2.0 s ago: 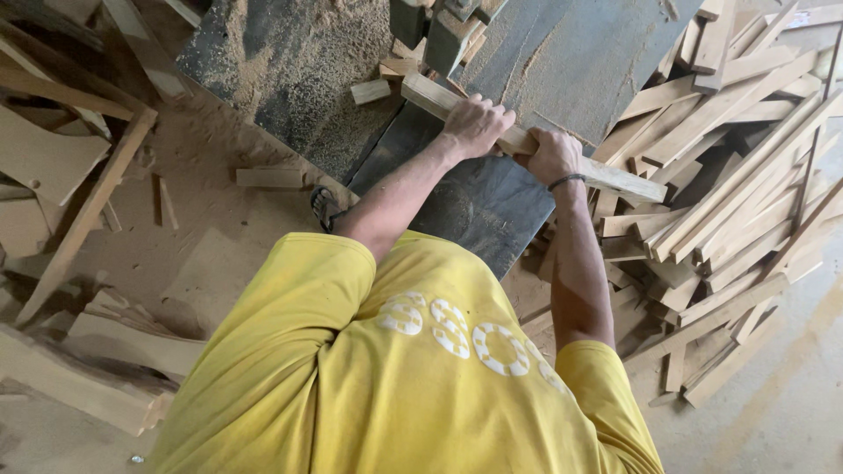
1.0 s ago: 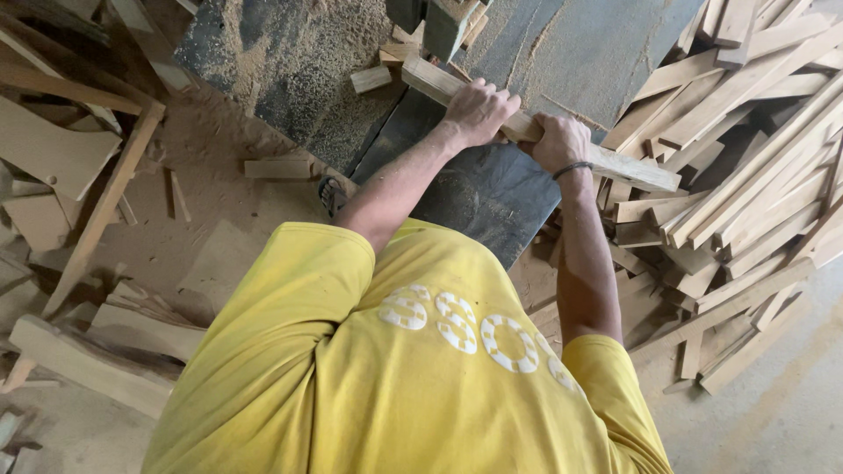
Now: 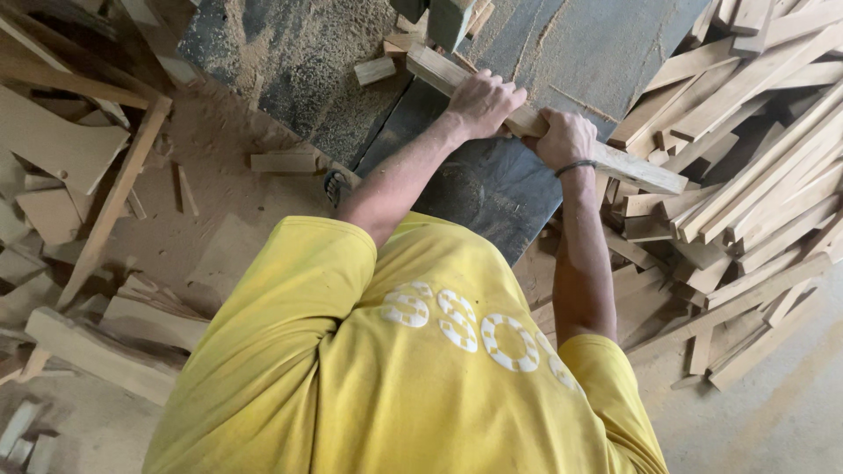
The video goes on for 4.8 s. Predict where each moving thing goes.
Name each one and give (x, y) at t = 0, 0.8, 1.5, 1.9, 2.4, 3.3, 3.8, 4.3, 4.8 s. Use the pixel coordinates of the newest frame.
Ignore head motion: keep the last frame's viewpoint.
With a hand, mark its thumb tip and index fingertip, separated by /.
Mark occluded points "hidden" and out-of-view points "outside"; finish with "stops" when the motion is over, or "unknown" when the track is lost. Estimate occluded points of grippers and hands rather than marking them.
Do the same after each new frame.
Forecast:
short pale wooden plank: (541, 125) (544, 126) (545, 125) (520, 180) (482, 215) (68, 447) hidden hidden hidden
left hand: (513, 94)/(513, 97) (517, 92)/(519, 95) (518, 122)/(520, 97) (502, 162)/(493, 155) (465, 202)/(453, 199) (74, 455)/(86, 450) (124, 408)/(140, 401) (71, 276)/(93, 278) outside
right hand: (522, 138)/(538, 119) (523, 134)/(538, 114) (524, 132)/(543, 117) (505, 185)/(520, 173) (467, 230)/(485, 212) (305, 331)/(308, 310) (305, 309)/(310, 297) (332, 256)/(336, 253) (164, 222)/(175, 230)

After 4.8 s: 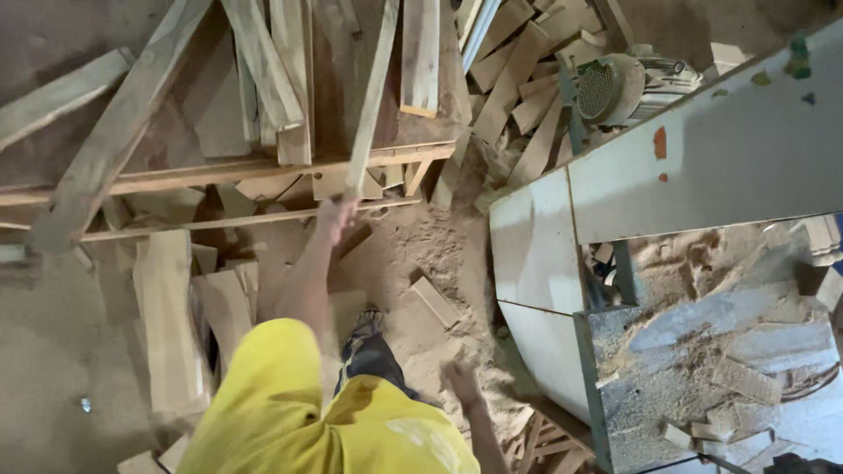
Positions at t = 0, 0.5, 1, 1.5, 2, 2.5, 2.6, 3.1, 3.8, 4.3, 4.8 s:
long curved wooden plank: (377, 86) (420, 208) (499, 398) outside outside outside outside outside outside stops
left hand: (369, 194)/(361, 197) (410, 382)/(417, 371) (515, 371)/(532, 373) outside outside outside outside outside outside stops
right hand: (441, 356)/(437, 364) (416, 288)/(422, 289) outside outside outside outside outside outside outside outside outside

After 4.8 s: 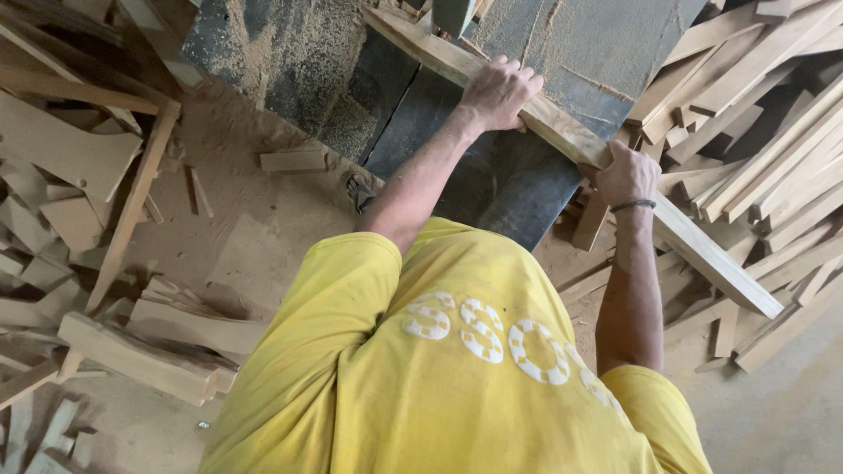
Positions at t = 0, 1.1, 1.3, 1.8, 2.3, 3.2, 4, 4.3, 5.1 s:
long curved wooden plank: (584, 147) (579, 156) (573, 161) (572, 163) (579, 161) (537, 263) (510, 254) (411, 341) (571, 234)
left hand: (531, 121)/(532, 86) (526, 129)/(530, 91) (524, 128)/(525, 97) (522, 131)/(520, 98) (525, 124)/(528, 93) (497, 247)/(499, 233) (412, 392)/(439, 320) (419, 292)/(424, 284) (506, 207)/(527, 199)
right hand: (579, 167)/(608, 158) (572, 174)/(597, 167) (568, 178)/(593, 173) (566, 180)/(589, 177) (569, 176)/(593, 169) (567, 282)/(578, 266) (477, 368)/(476, 362) (399, 369)/(401, 342) (581, 246)/(584, 218)

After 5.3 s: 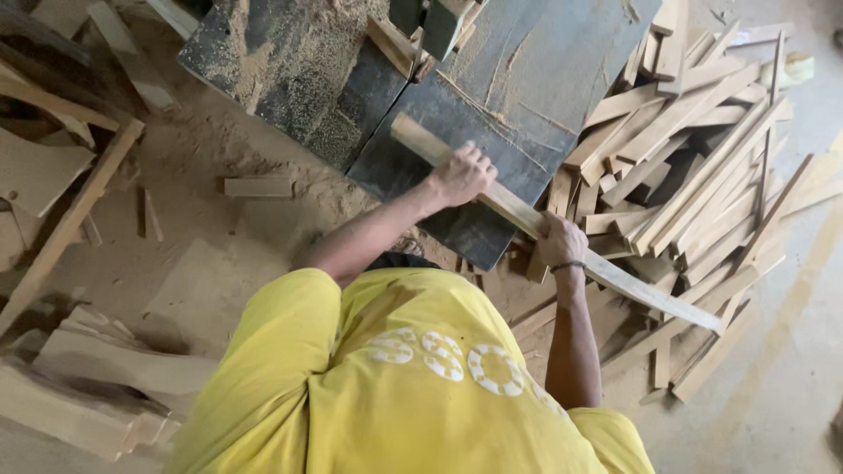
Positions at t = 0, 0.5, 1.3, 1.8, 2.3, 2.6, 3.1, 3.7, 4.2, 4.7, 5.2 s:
long curved wooden plank: (547, 232) (559, 183) (566, 167) (566, 168) (566, 171) (567, 170) (566, 169) (568, 169) (568, 182) (569, 188) (515, 231)
left hand: (485, 179)/(488, 169) (487, 154)/(487, 129) (496, 134)/(491, 114) (493, 135)/(493, 113) (494, 135)/(492, 114) (495, 139)/(493, 114) (497, 137)/(498, 110) (501, 138)/(503, 106) (496, 136)/(496, 112) (497, 133)/(499, 112) (461, 193)/(459, 183)
right hand: (546, 231)/(544, 215) (537, 184)/(547, 159) (537, 172)/(556, 159) (537, 172)/(556, 159) (534, 175)/(553, 164) (534, 175)/(553, 166) (534, 174)/(552, 163) (533, 171)/(554, 164) (530, 178)/(549, 174) (529, 180)/(548, 174) (507, 227)/(510, 230)

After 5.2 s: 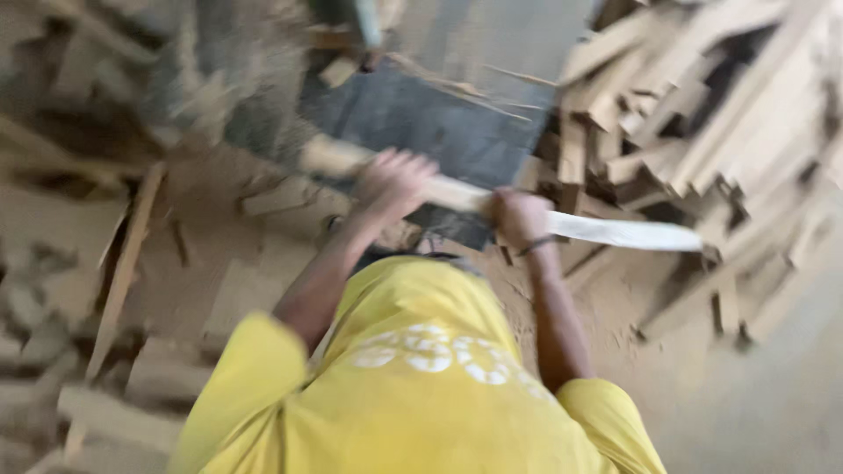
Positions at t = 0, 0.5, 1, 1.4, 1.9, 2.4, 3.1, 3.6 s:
long curved wooden plank: (498, 207) (487, 214) (389, 243) (324, 290) (271, 277) (284, 76) (240, 332) (105, 438)
left hand: (428, 180)/(424, 171) (339, 321)/(342, 286) (312, 393)/(290, 362) (270, 434)/(253, 418) (224, 397)/(224, 399) (251, 179)/(241, 188) (253, 432)/(254, 436) (221, 473)/(249, 459)
right hand: (494, 202)/(499, 205) (383, 291)/(382, 284) (318, 358)/(317, 353) (291, 370)/(280, 369) (239, 331)/(234, 320) (305, 315)/(303, 306) (215, 269)/(210, 270) (38, 442)/(48, 442)

